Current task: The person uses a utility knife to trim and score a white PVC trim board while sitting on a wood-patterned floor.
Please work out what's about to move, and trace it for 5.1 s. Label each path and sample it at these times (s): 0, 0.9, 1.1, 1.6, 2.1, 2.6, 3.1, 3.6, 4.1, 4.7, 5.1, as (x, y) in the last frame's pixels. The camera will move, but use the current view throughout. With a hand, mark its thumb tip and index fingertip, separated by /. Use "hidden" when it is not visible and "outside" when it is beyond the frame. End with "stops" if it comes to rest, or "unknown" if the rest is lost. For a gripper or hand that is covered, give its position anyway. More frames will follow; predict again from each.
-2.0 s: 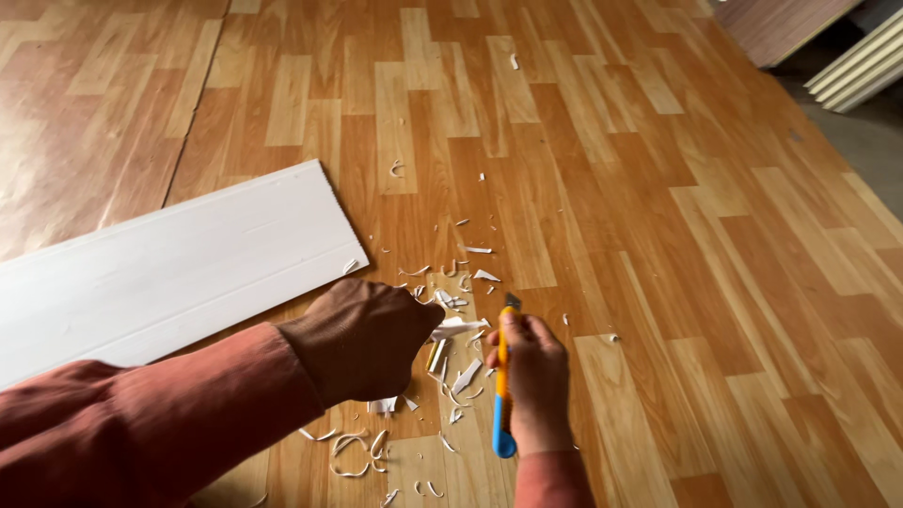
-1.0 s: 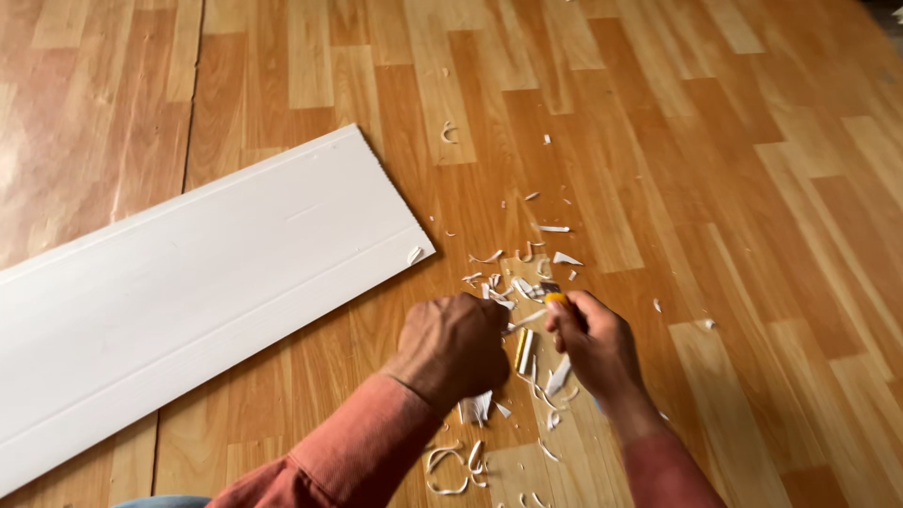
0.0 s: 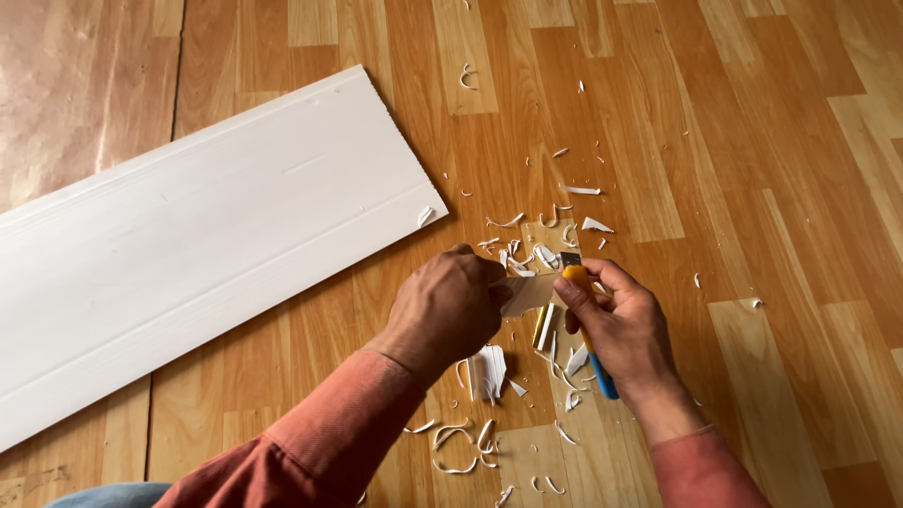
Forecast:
yellow and blue utility knife: (588, 327) (574, 300) (587, 326) (581, 327) (570, 307) (571, 297) (580, 333) (568, 340) (583, 289) (562, 300) (566, 294)
ribbed white PVC piece: (525, 294) (530, 319) (532, 313) (542, 300) (532, 305) (533, 303) (535, 309) (530, 305) (518, 291) (522, 307) (528, 311)
left hand: (503, 284)/(507, 285) (518, 317)/(512, 313) (511, 311)/(521, 300) (535, 263)/(535, 274) (537, 264)/(531, 276) (535, 264)/(527, 280) (539, 264)/(529, 284) (537, 258)/(520, 280) (523, 256)/(519, 263) (528, 266)/(526, 273) (532, 264)/(538, 262)
right hand: (557, 281)/(560, 269) (553, 297)/(550, 282) (558, 294)/(553, 283) (582, 277)/(556, 248) (566, 286)/(549, 255) (566, 288)/(556, 264) (560, 305)/(539, 304) (553, 324)/(555, 352) (577, 284)/(558, 291) (555, 286)/(544, 283) (568, 281)/(550, 288)

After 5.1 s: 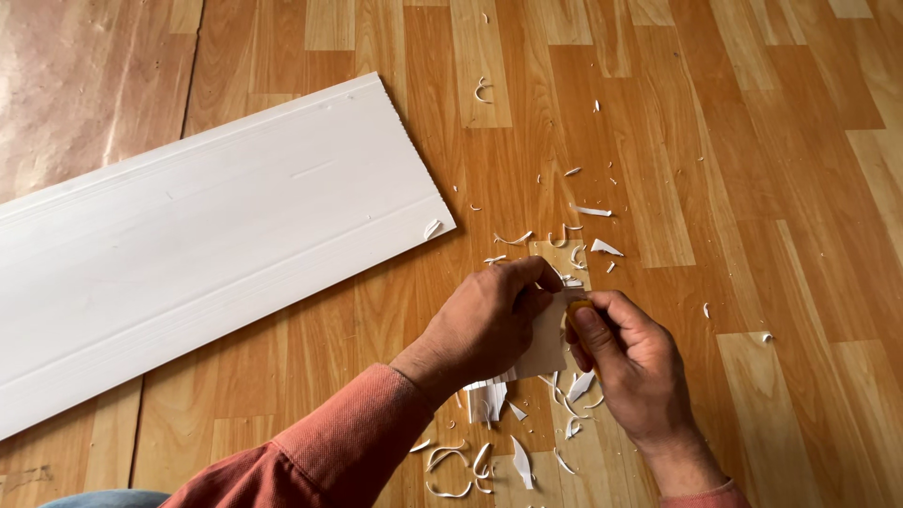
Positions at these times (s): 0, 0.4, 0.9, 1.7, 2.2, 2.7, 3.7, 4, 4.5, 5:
yellow and blue utility knife: (581, 325) (577, 323) (574, 333) (593, 376) (651, 370) (503, 451) (620, 363) (646, 295) (631, 273) (662, 238)
ribbed white PVC piece: (542, 341) (533, 347) (531, 347) (515, 310) (591, 323) (442, 480) (560, 394) (620, 353) (603, 324) (626, 282)
small curved white PVC offcut: (487, 401) (487, 401) (487, 401) (487, 401) (487, 401) (487, 401) (487, 401) (487, 401) (487, 401) (539, 269)
pile of white PVC shavings: (547, 381) (547, 381) (547, 381) (547, 381) (547, 381) (547, 381) (544, 277) (540, 280) (531, 281) (540, 243)
left hand: (548, 293)/(554, 290) (548, 290)/(548, 295) (558, 284)/(553, 309) (529, 269)/(526, 272) (496, 293)/(500, 251) (455, 277)/(434, 265) (471, 320)/(433, 277) (415, 373)/(337, 373) (512, 369)/(461, 317) (537, 279)/(479, 235)
right hand: (584, 312)/(565, 317) (579, 312)/(560, 317) (577, 321)/(554, 324) (572, 342)/(559, 359) (599, 326)/(609, 315) (456, 465)/(460, 443) (567, 372)/(563, 359) (616, 329)/(628, 308) (609, 312)/(628, 278) (626, 263)/(645, 242)

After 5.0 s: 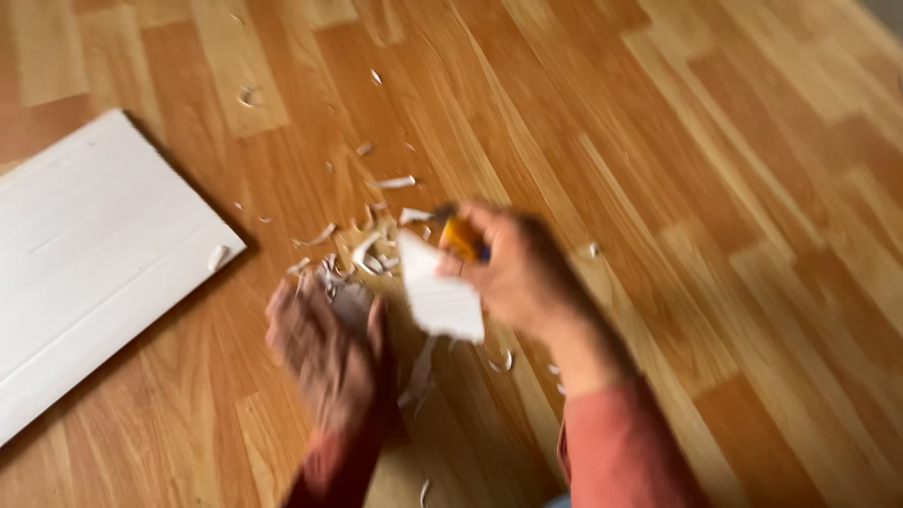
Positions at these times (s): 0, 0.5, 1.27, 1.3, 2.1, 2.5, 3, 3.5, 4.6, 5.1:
yellow and blue utility knife: (463, 238) (481, 230) (496, 234) (501, 232) (615, 235) (627, 251) (654, 250) (681, 246) (662, 282) (616, 293)
large white PVC board: (92, 264) (92, 264) (92, 264) (92, 264) (92, 264) (92, 264) (92, 264) (92, 264) outside (52, 390)
ribbed white PVC piece: (440, 294) (449, 281) (447, 273) (450, 271) (557, 204) (586, 211) (615, 203) (645, 191) (624, 228) (610, 241)
small curved white PVC offcut: (353, 303) (396, 273) (381, 291) (382, 292) (471, 194) (476, 205) (516, 225) (567, 289) stops
pile of white PVC shavings: (370, 268) (391, 291) (384, 293) (382, 293) (432, 230) (438, 215) (450, 272) (472, 244) (505, 251) (505, 251)
short gold-striped trim strip: (362, 381) (362, 381) (362, 381) (362, 381) (362, 381) (399, 340) (440, 295) (476, 255) hidden hidden
left hand: (374, 309)/(299, 279) (404, 318)/(356, 283) (423, 329)/(387, 277) (413, 342)/(369, 290) (352, 214)/(284, 193) (491, 247)/(441, 194) (482, 231)/(449, 176) (501, 289)/(432, 248) (374, 391)/(286, 323) (435, 366)/(402, 295)
right hand: (433, 274)/(451, 246) (451, 250)/(473, 231) (453, 248)/(472, 237) (456, 245)/(476, 234) (590, 189)/(611, 188) (619, 197)/(638, 202) (656, 193)/(679, 200) (692, 187)/(709, 200) (656, 219)/(676, 226) (614, 234)/(626, 234)

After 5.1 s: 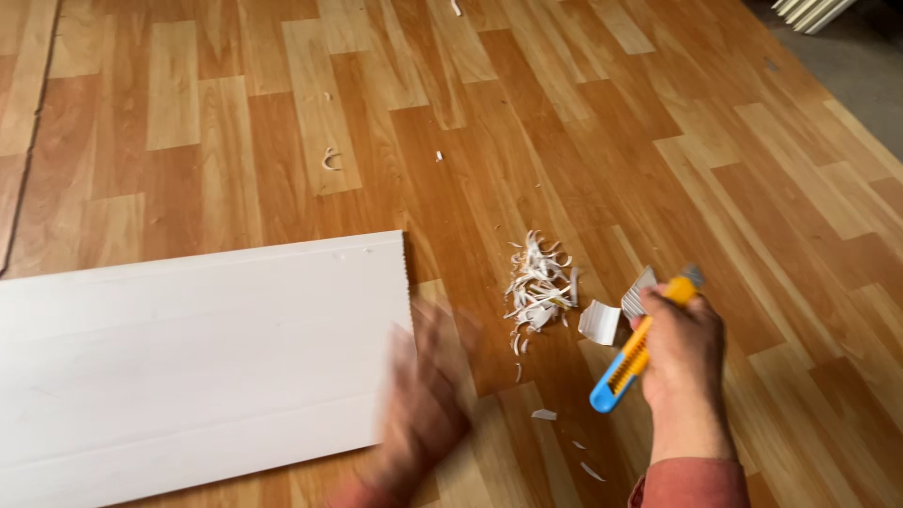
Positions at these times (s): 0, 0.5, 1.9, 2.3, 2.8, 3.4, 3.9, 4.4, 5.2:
yellow and blue utility knife: (645, 340) (491, 399) (445, 333) (452, 331) (457, 341) (453, 360) (451, 398) (444, 440) (457, 477)
large white PVC board: (183, 370) (166, 424) (99, 422) stops
ribbed white PVC piece: (639, 295) (629, 323) stops
left hand: (481, 389)/(460, 323) (403, 377)/(375, 323) (380, 360)/(343, 312) (383, 364)/(345, 314) (388, 369)/(350, 316) (381, 363)/(355, 311) (374, 364)/(352, 316) (372, 365)/(356, 316) (375, 356)/(360, 306)
right hand: (645, 289)/(655, 290) (457, 338)/(470, 336) (416, 283)/(431, 284) (419, 283)/(434, 283) (426, 298)/(443, 296) (424, 315)/(440, 312) (422, 346)/(437, 337) (426, 401)/(442, 387) (438, 454)/(452, 434)

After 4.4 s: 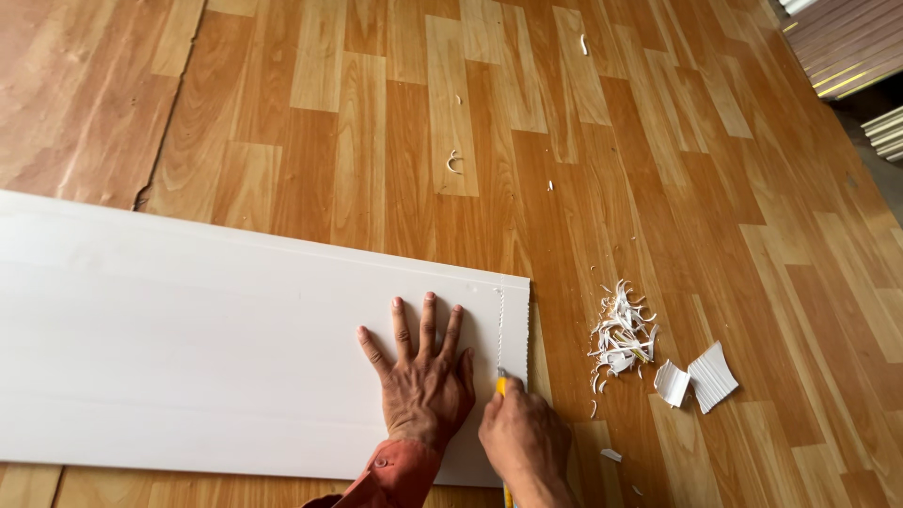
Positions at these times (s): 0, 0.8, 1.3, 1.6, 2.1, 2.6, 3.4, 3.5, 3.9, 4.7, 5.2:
yellow and blue utility knife: (505, 437) (500, 473) (494, 479) (523, 465) (526, 362) (533, 354) (531, 373) (532, 384) (530, 430) (513, 467) (555, 476)
left hand: (466, 353)/(455, 303) (472, 346)/(462, 296) (467, 332)/(456, 283) (473, 351)/(462, 300) stops
right hand: (496, 397)/(508, 388) (487, 448)/(499, 433) (484, 448)/(497, 440) (503, 428)/(512, 426) (513, 307)/(523, 311) (511, 296)/(521, 298) (508, 318)/(520, 323) (508, 327)/(520, 332) (510, 374)/(521, 376) (508, 455)/(524, 441) (558, 443)/(534, 427)

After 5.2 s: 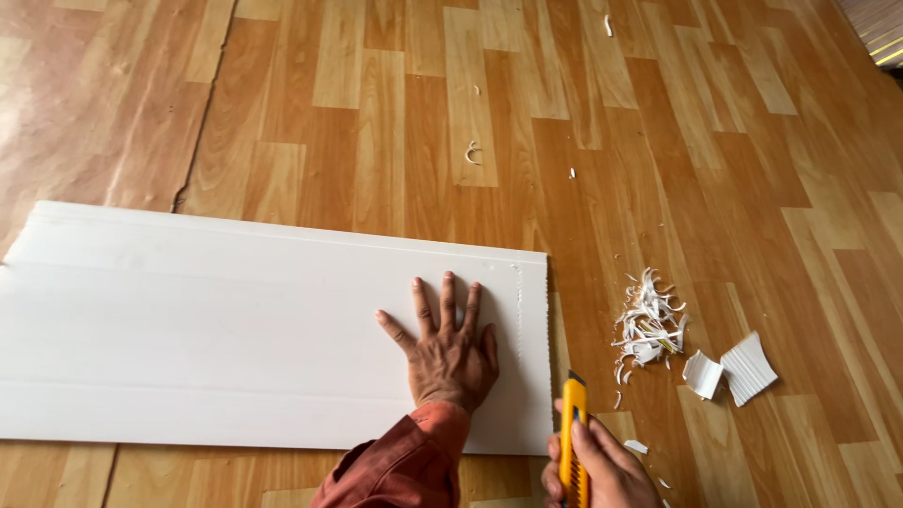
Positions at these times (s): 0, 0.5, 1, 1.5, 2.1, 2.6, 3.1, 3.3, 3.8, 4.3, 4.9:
yellow and blue utility knife: (574, 454) (551, 438) (550, 424) (548, 342) (541, 323) (535, 320) (535, 323) (538, 324) (532, 323) (528, 366) (526, 435)
left hand: (490, 328)/(477, 280) (487, 327)/(474, 281) (487, 327)/(474, 280) (491, 328)/(475, 279) (489, 324)/(473, 276) (490, 324)/(473, 277) (488, 324)/(472, 276) (489, 324)/(473, 275) (483, 319)/(466, 273) (477, 318)/(459, 272) (480, 322)/(466, 273)
right hand: (576, 422)/(553, 409) (558, 409)/(532, 409) (547, 403)/(531, 419) (541, 313)/(546, 286) (527, 290)/(534, 265) (528, 288)/(534, 263) (527, 290)/(533, 263) (526, 292)/(535, 263) (517, 295)/(525, 272) (513, 338)/(519, 308) (523, 443)/(538, 408)

